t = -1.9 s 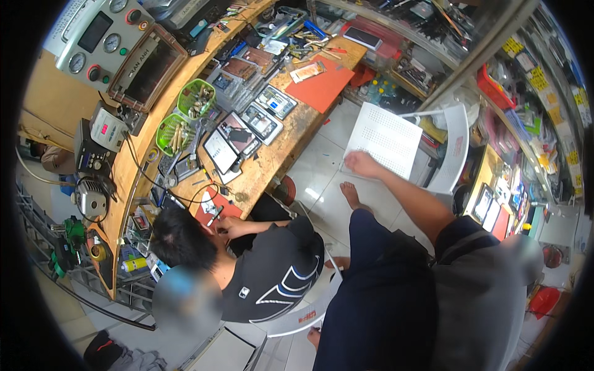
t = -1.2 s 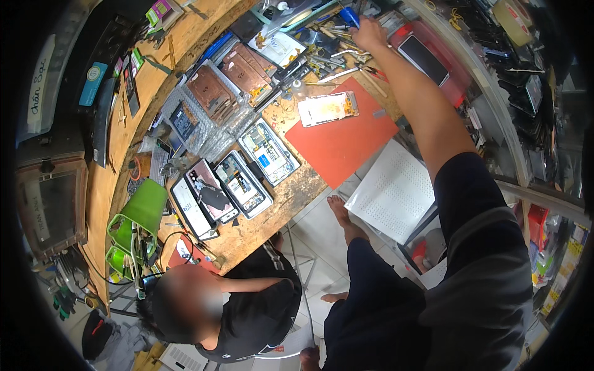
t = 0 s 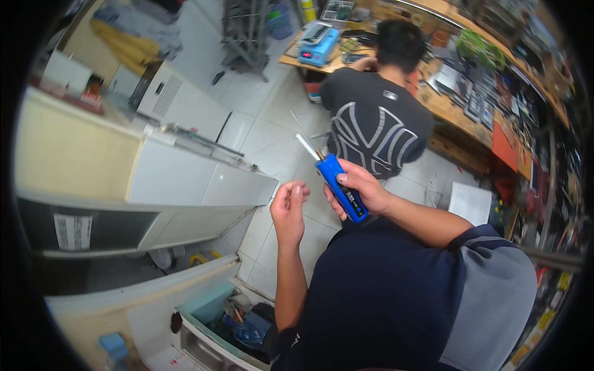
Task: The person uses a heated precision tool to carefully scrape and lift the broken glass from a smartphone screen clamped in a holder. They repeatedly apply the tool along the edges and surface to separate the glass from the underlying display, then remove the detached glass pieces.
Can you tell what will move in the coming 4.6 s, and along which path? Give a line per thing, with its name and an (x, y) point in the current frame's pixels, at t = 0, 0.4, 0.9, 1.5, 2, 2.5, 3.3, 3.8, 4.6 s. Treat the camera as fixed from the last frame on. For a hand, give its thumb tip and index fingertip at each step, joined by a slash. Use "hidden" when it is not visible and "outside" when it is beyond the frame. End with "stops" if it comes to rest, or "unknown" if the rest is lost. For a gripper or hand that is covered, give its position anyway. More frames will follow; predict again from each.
blue-handled tool with thin metal rod: (333, 173) (233, 117) (252, 44) (253, 10) (303, 14) (319, 12) (302, 26) stops
left hand: (296, 187)/(301, 184) (232, 131)/(237, 131) (270, 55)/(273, 59) (273, 19)/(274, 25) (301, 17)/(299, 20) (323, 31)/(329, 33) stops
right hand: (337, 173)/(320, 172) (258, 157)/(252, 161) (271, 92)/(269, 96) (251, 39)/(257, 41) (290, 39)/(302, 38) (308, 44)/(323, 39) (295, 32)/(303, 39) stops

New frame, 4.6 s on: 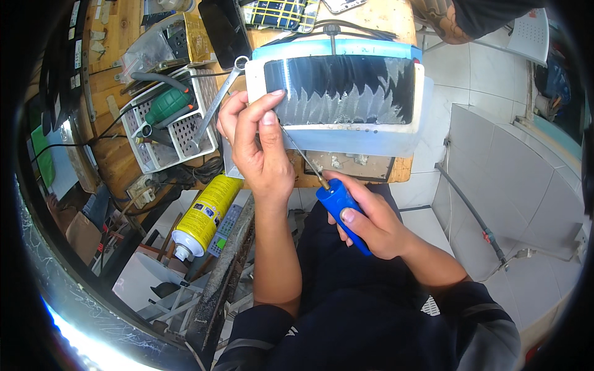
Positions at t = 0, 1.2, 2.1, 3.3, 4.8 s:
blue-handled tool with thin metal rod: (336, 198) (343, 194) (346, 199) (358, 199) (341, 196)
left hand: (271, 113)/(278, 96) (276, 111)/(279, 96) (281, 107)/(269, 95) (282, 118)/(279, 103) (266, 128)/(268, 102)
right hand: (342, 211)/(326, 176) (350, 205)/(336, 170) (351, 213)/(337, 177) (364, 214)/(350, 176) (349, 209)/(330, 173)

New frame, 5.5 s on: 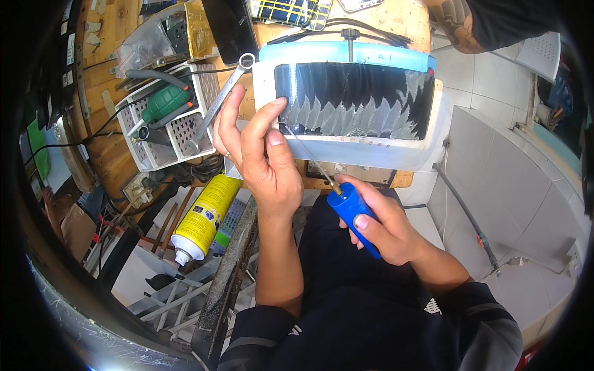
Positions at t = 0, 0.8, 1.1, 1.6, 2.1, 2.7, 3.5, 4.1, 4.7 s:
blue-handled tool with thin metal rod: (347, 203) (343, 208) (346, 208) (344, 208) (339, 202) (347, 194) (356, 199) (334, 242) (348, 200)
left hand: (273, 130)/(274, 102) (277, 128)/(278, 102) (278, 128)/(279, 102) (276, 128)/(279, 102) (275, 132)/(280, 102) (266, 121)/(277, 100) (262, 125)/(267, 101) (169, 183)/(198, 184) (301, 110)/(289, 100)
right hand: (354, 218)/(339, 176) (353, 223)/(337, 182) (353, 223)/(338, 182) (352, 223)/(337, 182) (348, 218)/(333, 176) (356, 209)/(337, 171) (366, 214)/(346, 173) (347, 257)/(321, 212) (356, 214)/(341, 176)

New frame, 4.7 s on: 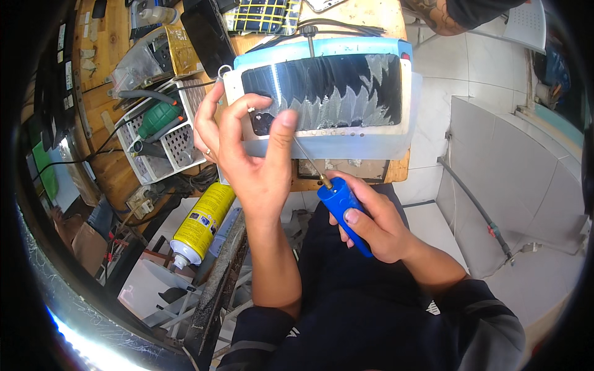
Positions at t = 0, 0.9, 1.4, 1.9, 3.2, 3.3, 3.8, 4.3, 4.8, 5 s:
blue-handled tool with thin metal rod: (337, 198) (339, 205) (339, 207) (341, 211) (337, 210) (340, 210) (339, 206) (347, 208) (353, 209) (358, 209)
left hand: (277, 112)/(265, 104) (278, 121)/(258, 109) (271, 120)/(255, 110) (286, 123)/(258, 108) (265, 130)/(267, 124) (271, 127)/(274, 118) (267, 119)/(265, 114) (283, 120)/(269, 114) (303, 124)/(274, 113) (305, 125)/(275, 111)
right hand: (345, 211)/(330, 175) (345, 220)/(331, 181) (343, 224)/(332, 185) (348, 227)/(335, 187) (344, 226)/(333, 185) (345, 228)/(335, 186) (344, 225)/(334, 183) (353, 226)/(344, 183) (358, 227)/(350, 185) (362, 228)/(353, 186)

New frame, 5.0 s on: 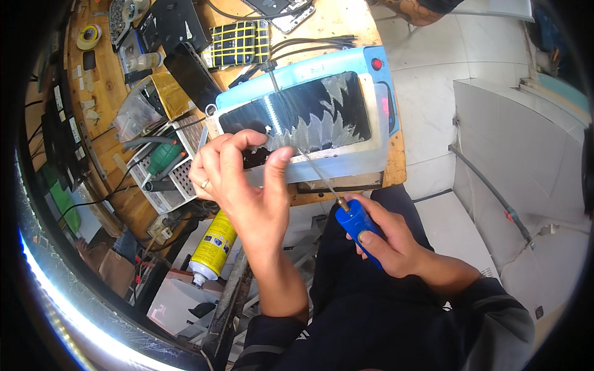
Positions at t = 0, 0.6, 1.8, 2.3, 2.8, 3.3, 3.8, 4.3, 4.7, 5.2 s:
blue-handled tool with thin metal rod: (354, 218) (355, 218) (359, 219) (356, 219) (361, 220) (356, 218) (363, 216) (367, 216) (371, 217) (373, 217)
left hand: (288, 149)/(259, 142) (289, 147)/(259, 140) (294, 147)/(263, 140) (291, 152)/(261, 143) (286, 151)/(257, 145) (293, 152)/(256, 144) (286, 148)/(258, 143) (299, 151)/(256, 143) (299, 152)/(261, 143) (243, 151)/(233, 149)
right hand: (359, 236)/(348, 196) (360, 236)/(350, 197) (363, 238)/(355, 197) (363, 238)/(355, 197) (364, 239)/(356, 198) (363, 236)/(357, 194) (367, 236)/(361, 194) (370, 235)/(363, 194) (373, 235)/(367, 194) (379, 236)/(372, 194)

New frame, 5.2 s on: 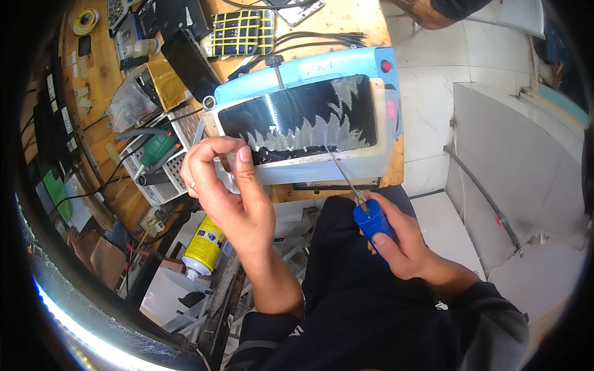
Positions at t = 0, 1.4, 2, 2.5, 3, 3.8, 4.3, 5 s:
blue-handled tool with thin metal rod: (369, 218) (327, 199) (327, 202) (325, 202) (325, 203) (326, 205) (324, 205) (319, 199)
left hand: (242, 147)/(231, 145) (236, 138)/(244, 129) (236, 134)/(245, 128) (251, 150)/(243, 132) (247, 153)/(244, 131) (250, 155)/(242, 132) (247, 154)/(235, 119) (246, 150)/(231, 105)
right hand: (374, 237)/(369, 195) (336, 212)/(321, 179) (336, 214)/(320, 180) (333, 216)/(318, 184) unknown

